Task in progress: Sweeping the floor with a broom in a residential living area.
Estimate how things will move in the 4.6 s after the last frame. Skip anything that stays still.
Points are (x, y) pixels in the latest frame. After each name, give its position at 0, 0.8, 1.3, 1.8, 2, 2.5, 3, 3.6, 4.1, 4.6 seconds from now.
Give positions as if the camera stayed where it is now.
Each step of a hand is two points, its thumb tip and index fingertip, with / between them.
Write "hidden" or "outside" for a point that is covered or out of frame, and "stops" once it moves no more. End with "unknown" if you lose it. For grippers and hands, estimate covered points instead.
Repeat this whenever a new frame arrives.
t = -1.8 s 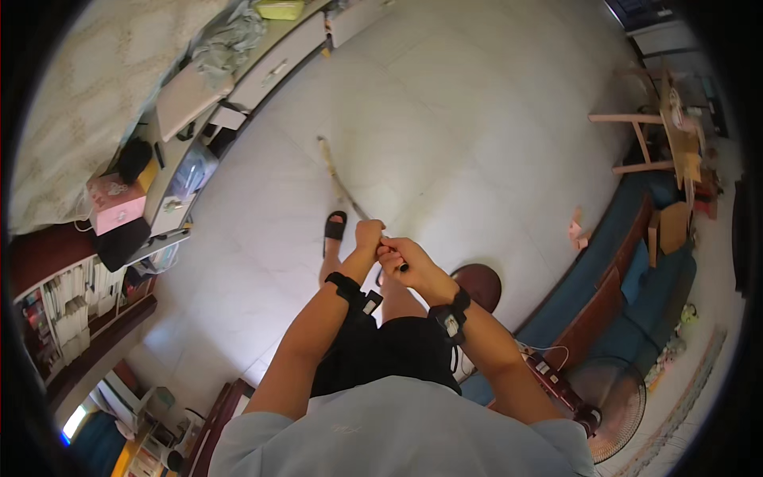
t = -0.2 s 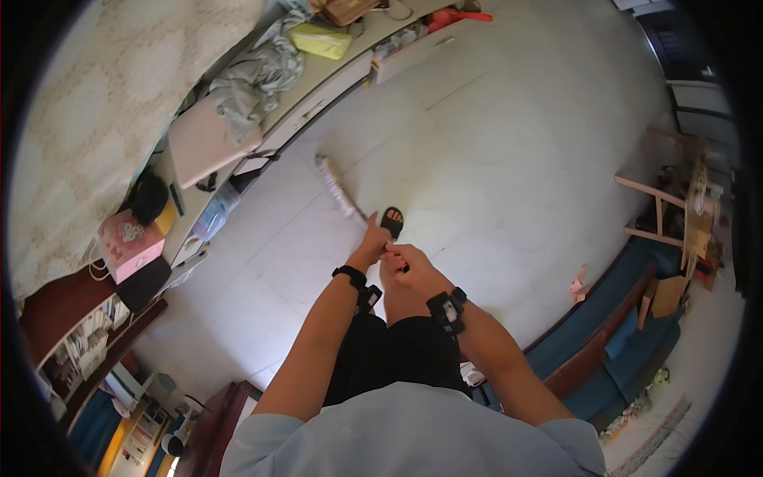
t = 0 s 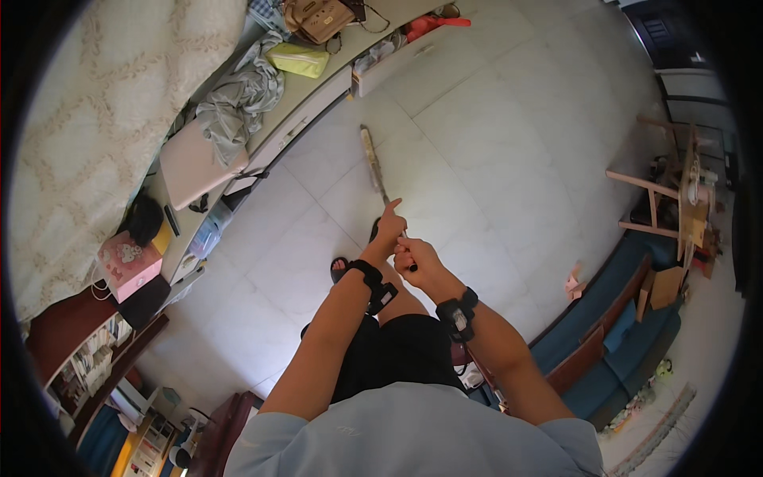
broom with metal handle: (383, 192) (322, 158) (391, 152) (382, 145) (449, 173) (459, 117) (464, 98) (520, 128) (498, 213) (402, 314)
left hand: (400, 224)/(397, 202) (350, 192)/(350, 172) (383, 195)/(401, 181) (384, 189)/(395, 185) (435, 214)/(444, 211) (444, 158)/(447, 149) (451, 141)/(457, 140) (490, 158)/(499, 158) (453, 223)/(463, 227) (379, 289)/(388, 284)
right hand: (400, 238)/(403, 243) (354, 201)/(354, 206) (370, 196)/(374, 204) (393, 194)/(390, 196) (448, 218)/(448, 223) (469, 165)/(470, 171) (476, 133)/(477, 135) (507, 143)/(505, 147) (459, 214)/(454, 214) (374, 288)/(371, 287)

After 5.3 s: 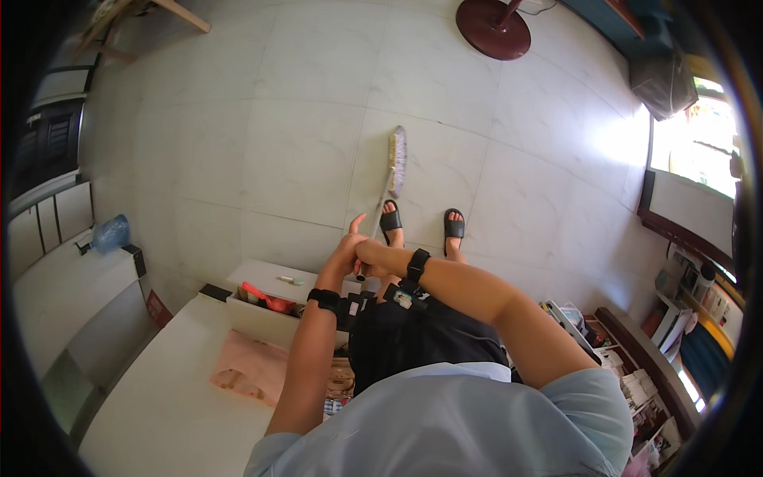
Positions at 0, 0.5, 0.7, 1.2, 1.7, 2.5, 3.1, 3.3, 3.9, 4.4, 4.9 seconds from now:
broom with metal handle: (381, 205) (356, 183) (399, 166) (572, 153) (543, 159) (505, 123) (373, 111) (363, 97) (571, 98) (509, 86) (507, 52)
left hand: (369, 238)/(361, 218) (385, 215)/(376, 194) (430, 202)/(423, 184) (553, 178)/(546, 165) (517, 170)/(514, 165) (478, 143)/(465, 134) (395, 145)/(382, 128) (404, 126)/(390, 112) (524, 96)/(516, 85) (507, 82)/(496, 75) (528, 85)/(515, 79)
right hand: (359, 252)/(355, 258) (385, 244)/(386, 241) (423, 234)/(425, 236) (567, 194)/(565, 196) (527, 210)/(529, 205) (486, 161)/(486, 162) (389, 164)/(391, 163) (412, 147)/(412, 141) (562, 125)/(565, 125) (501, 126)/(507, 129) (538, 96)/(539, 97)

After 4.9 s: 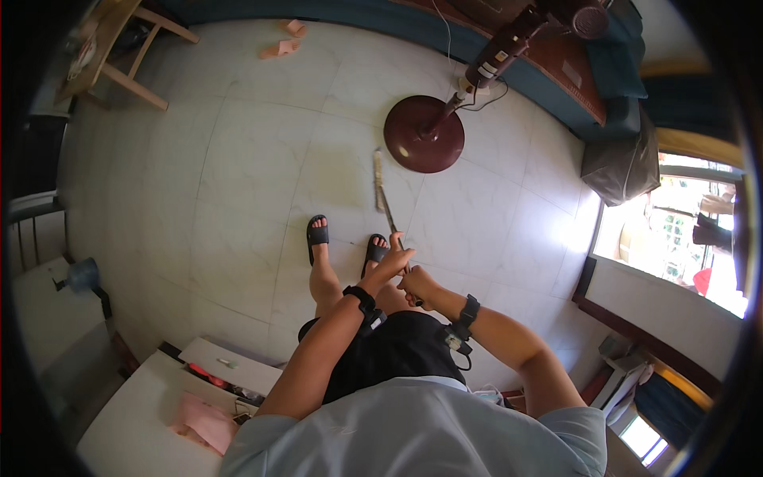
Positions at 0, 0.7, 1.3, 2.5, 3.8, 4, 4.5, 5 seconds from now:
broom with metal handle: (390, 219) (284, 201) (229, 173) (376, 14) (435, 4) (440, 6) (506, 12) (541, 34)
maroon pedestal fan: (501, 54) (501, 54) (501, 54) (522, 31) (555, 41) (562, 57) (586, 78) (603, 93)
left hand: (409, 250)/(403, 237) (301, 234)/(293, 213) (268, 184)/(266, 174) outside/(394, 2) outside/(471, 5) (460, 2)/(472, 7) (517, 11)/(522, 17) (555, 31)/(553, 40)
right hand: (399, 283)/(402, 282) (282, 257)/(282, 258) (245, 187)/(250, 200) outside outside (608, 50)/(625, 36) (619, 63)/(674, 109) (649, 109)/(696, 158)

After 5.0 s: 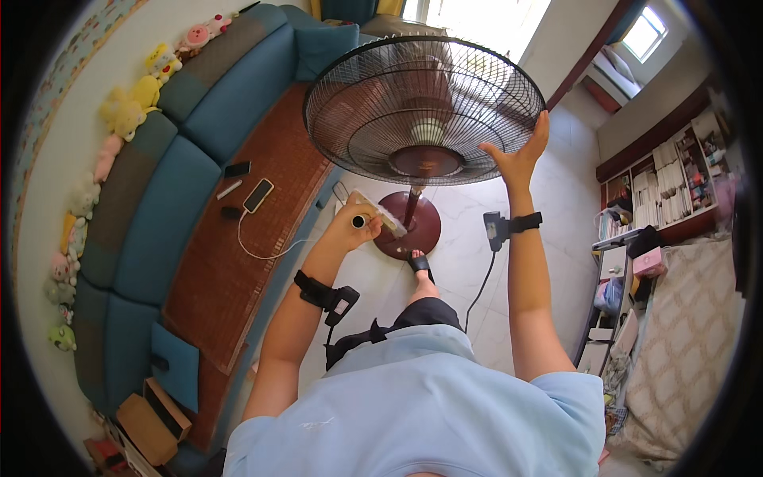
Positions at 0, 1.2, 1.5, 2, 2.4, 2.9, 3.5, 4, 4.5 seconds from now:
broom with metal handle: (367, 217) (389, 188) (386, 199) (382, 255) (412, 285) (423, 289) (359, 280) (429, 299) (442, 281)
maroon pedestal fan: (421, 149) (423, 108) (427, 122) (444, 148) stops
left hand: (373, 210)/(363, 193) (390, 176)/(380, 174) (398, 208)/(390, 195) (402, 277)/(391, 264) (420, 291)/(403, 274) (440, 299)/(424, 289) (374, 296)/(359, 291) (435, 327)/(435, 312) (448, 312)/(449, 303)
right hand: (481, 146)/(543, 115) (482, 109)/(522, 86) (457, 151)/(473, 130) (402, 278)/(396, 284) (432, 322)/(427, 320) (444, 321)/(443, 319) (376, 302)/(375, 301) (440, 329)/(441, 331) (457, 314)/(457, 317)

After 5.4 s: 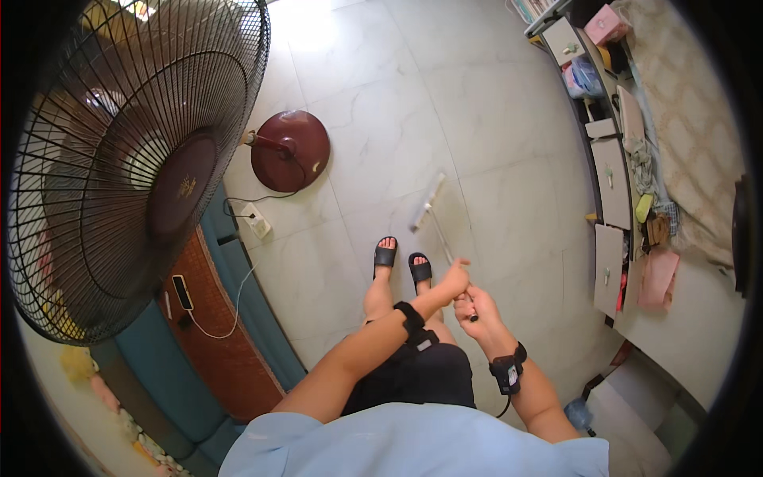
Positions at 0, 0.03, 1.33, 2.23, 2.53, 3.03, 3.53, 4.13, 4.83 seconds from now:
broom with metal handle: (444, 242) (437, 241) (392, 211) (493, 288) (477, 294) (473, 288) (467, 284) (424, 260) (436, 265)
left hand: (462, 274)/(469, 266) (458, 273)/(465, 264) (410, 251)/(415, 246) (491, 315)/(495, 312) (480, 319)/(483, 313) (468, 311)/(474, 303) (462, 302)/(465, 294) (438, 284)/(439, 274) (437, 289)/(441, 286)
right hand: (467, 283)/(464, 287) (462, 284)/(459, 288) (411, 262)/(415, 273) (495, 325)/(493, 331) (479, 324)/(479, 329) (471, 314)/(472, 319) (462, 313)/(462, 323) (437, 289)/(435, 296) (435, 293)/(434, 295)

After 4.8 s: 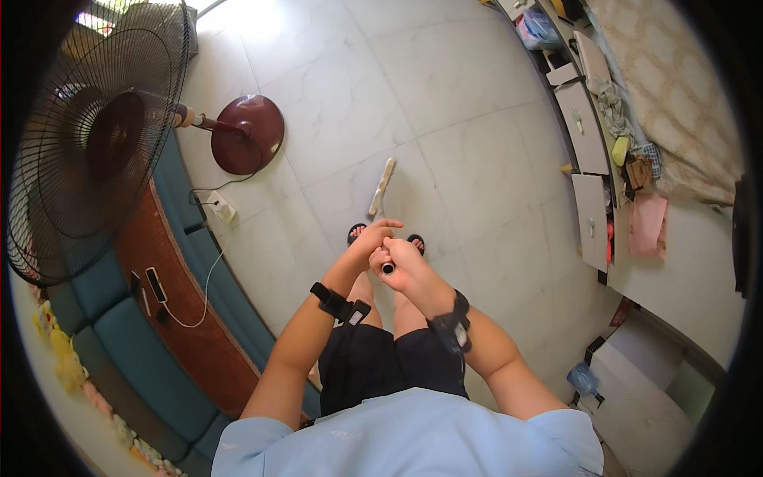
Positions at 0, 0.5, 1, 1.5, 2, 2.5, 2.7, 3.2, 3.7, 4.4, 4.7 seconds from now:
broom with metal handle: (381, 211) (362, 206) (392, 217) (499, 269) (439, 195) (343, 132) (339, 131) (363, 183) (358, 103) (353, 271) (332, 224)
left hand: (389, 239)/(394, 236) (378, 235)/(375, 223) (411, 244)/(417, 233) (493, 293)/(498, 286) (455, 224)/(453, 213) (372, 166)/(364, 161) (359, 182)/(350, 179) (410, 165)/(398, 167) (403, 172)/(391, 169) (388, 248)/(369, 241) (373, 240)/(356, 235)
right hand: (382, 240)/(379, 241) (369, 244)/(375, 254) (415, 256)/(414, 256) (501, 297)/(501, 300) (464, 243)/(455, 238) (377, 167)/(384, 145) (374, 166)/(373, 141) (434, 169)/(418, 163) (402, 121)/(400, 113) (406, 270)/(402, 264) (383, 229)/(378, 221)

